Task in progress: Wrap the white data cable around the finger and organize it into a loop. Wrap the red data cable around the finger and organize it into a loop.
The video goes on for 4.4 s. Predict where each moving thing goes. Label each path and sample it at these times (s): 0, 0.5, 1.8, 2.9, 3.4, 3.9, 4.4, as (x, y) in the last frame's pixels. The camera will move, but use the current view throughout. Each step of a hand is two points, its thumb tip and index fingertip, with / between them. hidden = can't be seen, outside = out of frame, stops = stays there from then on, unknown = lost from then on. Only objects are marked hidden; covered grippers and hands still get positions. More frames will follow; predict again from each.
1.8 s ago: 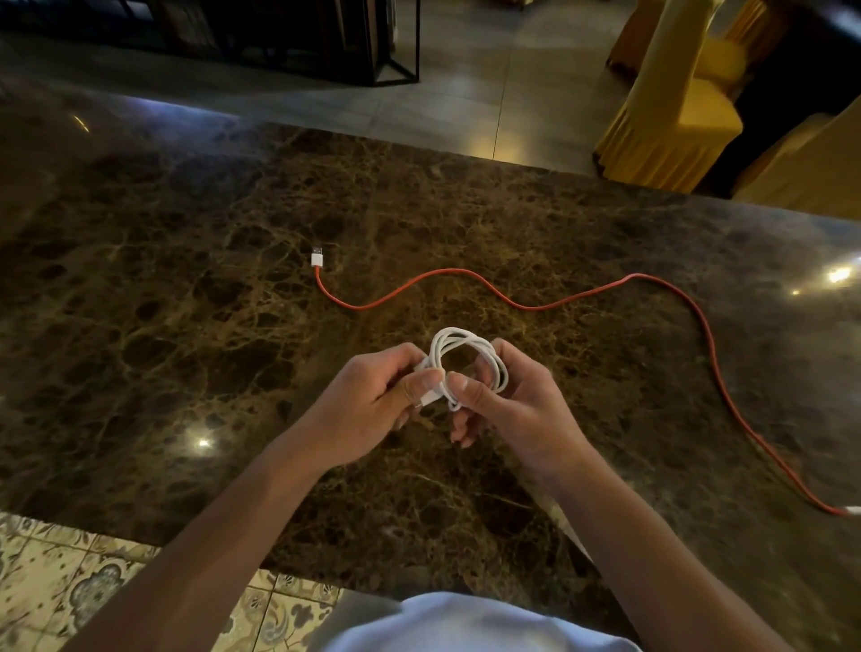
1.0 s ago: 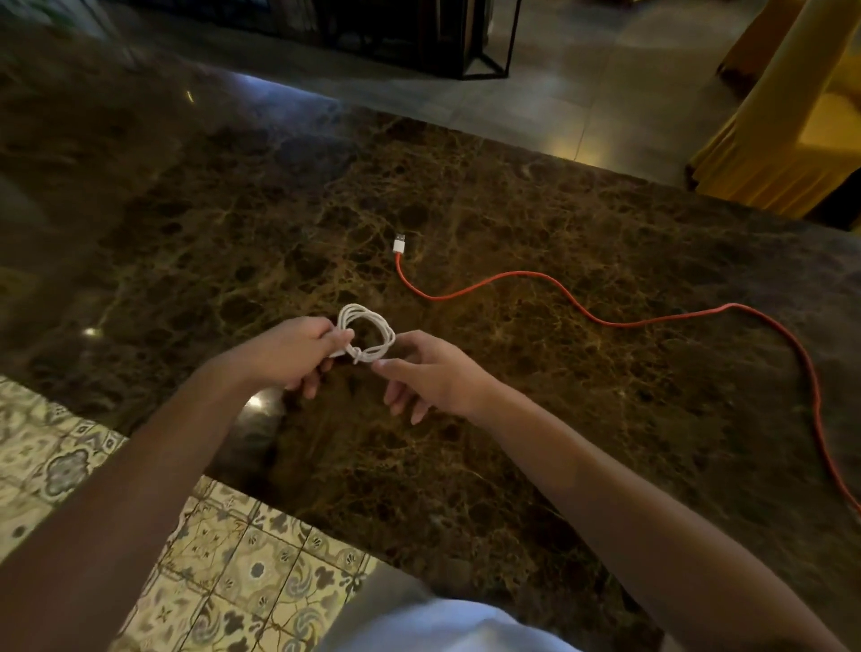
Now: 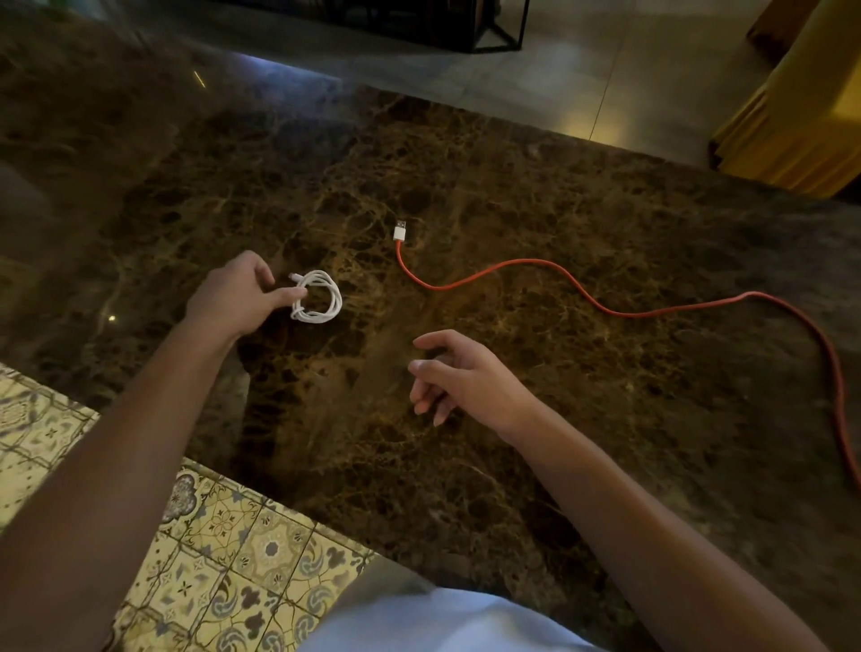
red data cable: (700, 305) (700, 305) (850, 353) outside outside outside (841, 436)
left hand: (305, 290)/(272, 286) (280, 269)/(258, 289) (589, 361)/(605, 350) (816, 474)/outside outside outside (780, 470)/(840, 400)
right hand: (412, 364)/(413, 345) (430, 348)/(424, 334) (599, 367)/(599, 309) outside outside (709, 445)/(708, 454) (773, 499)/(758, 537)

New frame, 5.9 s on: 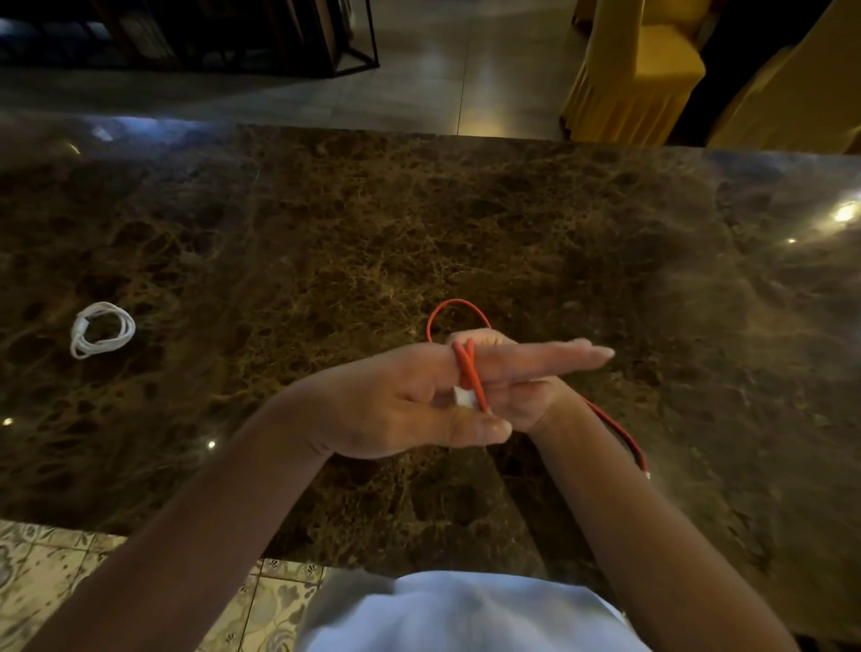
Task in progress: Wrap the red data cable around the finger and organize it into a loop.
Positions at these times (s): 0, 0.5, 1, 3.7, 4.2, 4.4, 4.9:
red data cable: (470, 366) (431, 335) (442, 391) (458, 423) (409, 304) (395, 319) (361, 290)
left hand: (482, 419)/(534, 358) (454, 365)/(479, 294) (464, 416)/(496, 417) unknown

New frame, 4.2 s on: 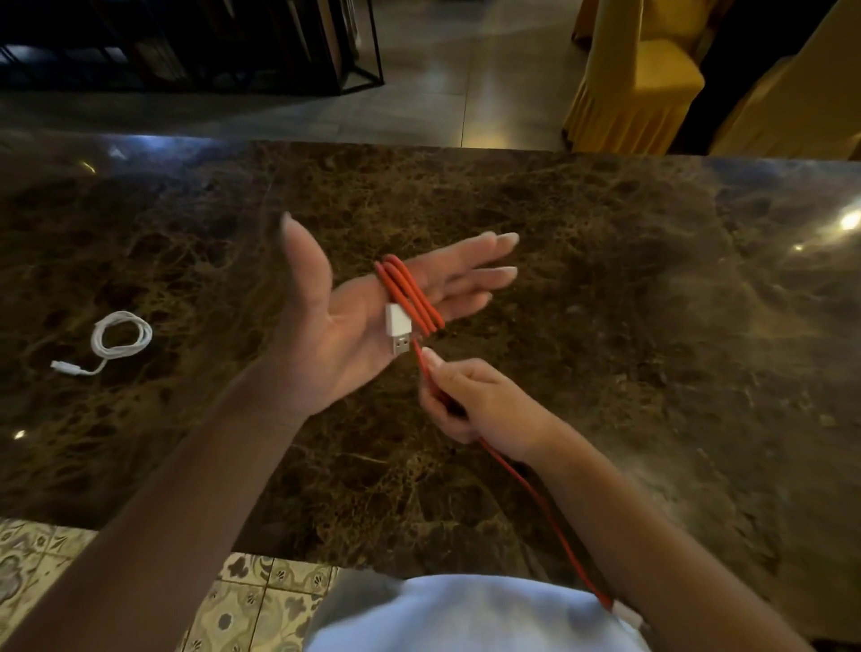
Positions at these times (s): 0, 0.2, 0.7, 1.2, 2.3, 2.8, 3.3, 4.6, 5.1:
red data cable: (416, 304) (402, 320) (370, 290) (407, 298) (442, 403) (448, 404) (414, 345) (422, 380) (427, 427)
right hand: (416, 355)/(441, 426) (445, 365)/(458, 416) (477, 332)/(489, 371) (439, 360)/(450, 397) (436, 328)/(440, 331) unknown

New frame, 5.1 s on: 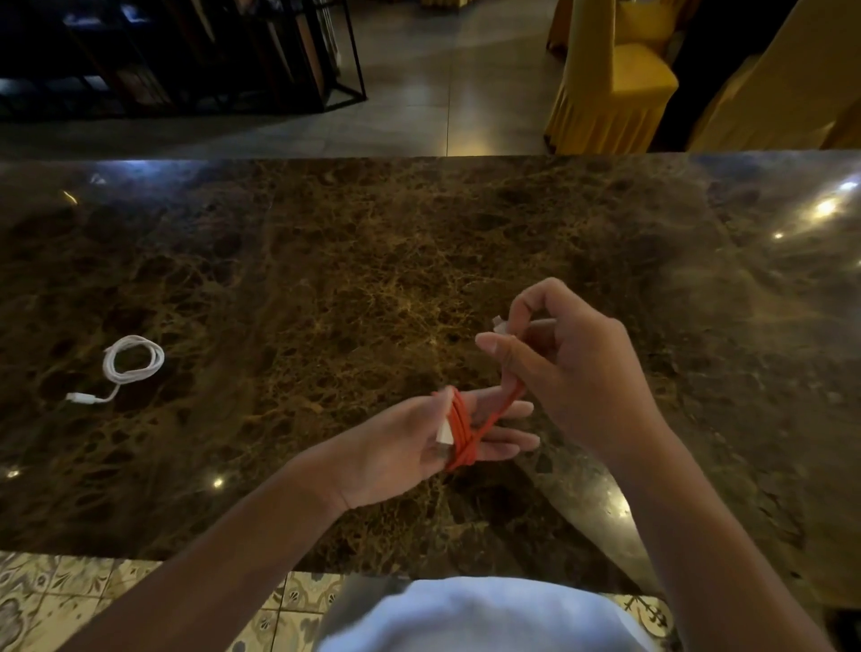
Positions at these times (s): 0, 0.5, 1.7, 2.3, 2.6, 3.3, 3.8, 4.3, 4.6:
red data cable: (463, 428) (434, 412) (424, 381) (433, 380) (449, 389) (440, 339) (441, 341) (442, 324) (442, 345)
left hand: (475, 402)/(525, 403) (400, 337)/(472, 369) (377, 316)/(459, 341) (405, 316)/(478, 338) (428, 324)/(495, 343) (386, 268)/(477, 295) (392, 265)/(484, 304) (389, 271)/(468, 283) (399, 294)/(462, 303)
right hand: (485, 334)/(511, 321) (507, 377)/(484, 358) (469, 390)/(453, 374) (472, 379)/(455, 375) (487, 395)/(466, 393) (490, 347)/(488, 313) (480, 364)/(461, 337) (438, 358)/(441, 406) (443, 388)/(448, 428)

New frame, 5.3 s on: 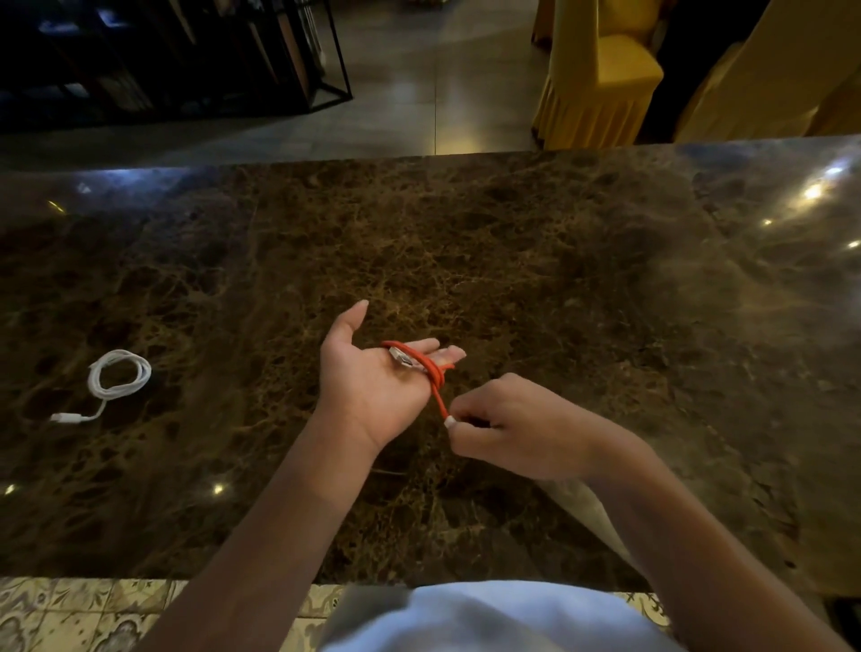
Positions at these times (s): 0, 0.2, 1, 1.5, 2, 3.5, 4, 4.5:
red data cable: (422, 363) (428, 356) (420, 349) (400, 337) (423, 349) (422, 342) (435, 350) (439, 365)
left hand: (378, 293)/(437, 343) (380, 294)/(438, 333) (358, 287)/(426, 320) (333, 281)/(402, 302) (387, 296)/(422, 303) (349, 273)/(445, 290) (372, 277)/(465, 304) (395, 290)/(488, 320)
right hand: (442, 425)/(476, 451) (462, 416)/(488, 446) (444, 374)/(440, 355) (454, 365)/(436, 358) (415, 381)/(425, 418) (487, 317)/(491, 296) (479, 344)/(436, 342) (469, 363)/(451, 351)

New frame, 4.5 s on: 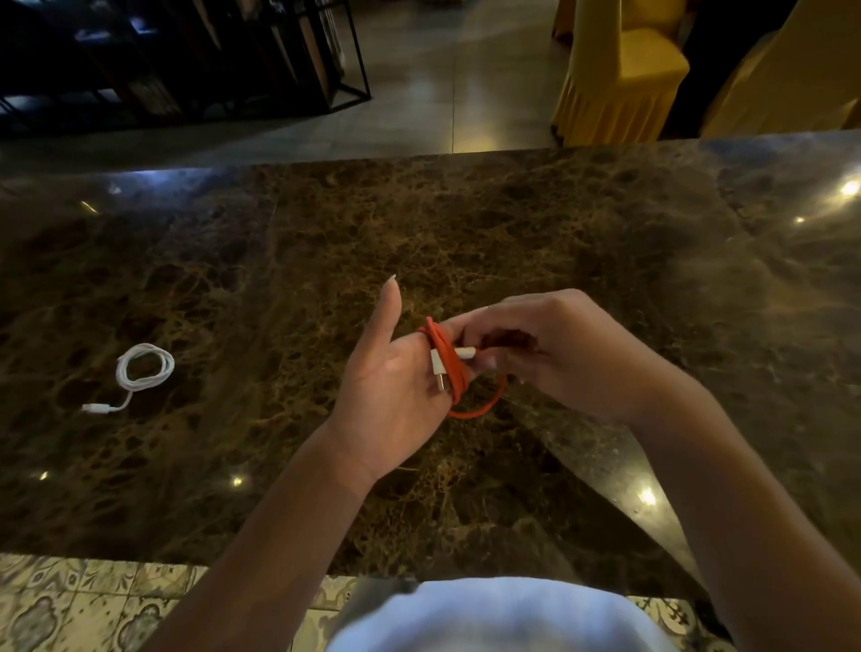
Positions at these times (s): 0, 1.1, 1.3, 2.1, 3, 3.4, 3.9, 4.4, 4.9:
red data cable: (451, 363) (452, 360) (439, 341) (436, 340) (438, 334) (422, 331) (408, 330) (425, 350) (443, 354)
left hand: (407, 288)/(501, 319) (435, 301)/(500, 317) (388, 281)/(470, 290) (390, 275)/(474, 283) (487, 340)/(459, 274) (476, 331)/(442, 268) (364, 276)/(414, 275) (350, 289)/(446, 295) (381, 305)/(471, 298)
right hand: (480, 362)/(462, 349) (472, 351)/(448, 336) (460, 346)/(470, 308) (469, 356)/(458, 318) (454, 372)/(454, 425) (445, 369)/(453, 420) (428, 386)/(434, 428) (505, 349)/(512, 389) (477, 344)/(467, 342)

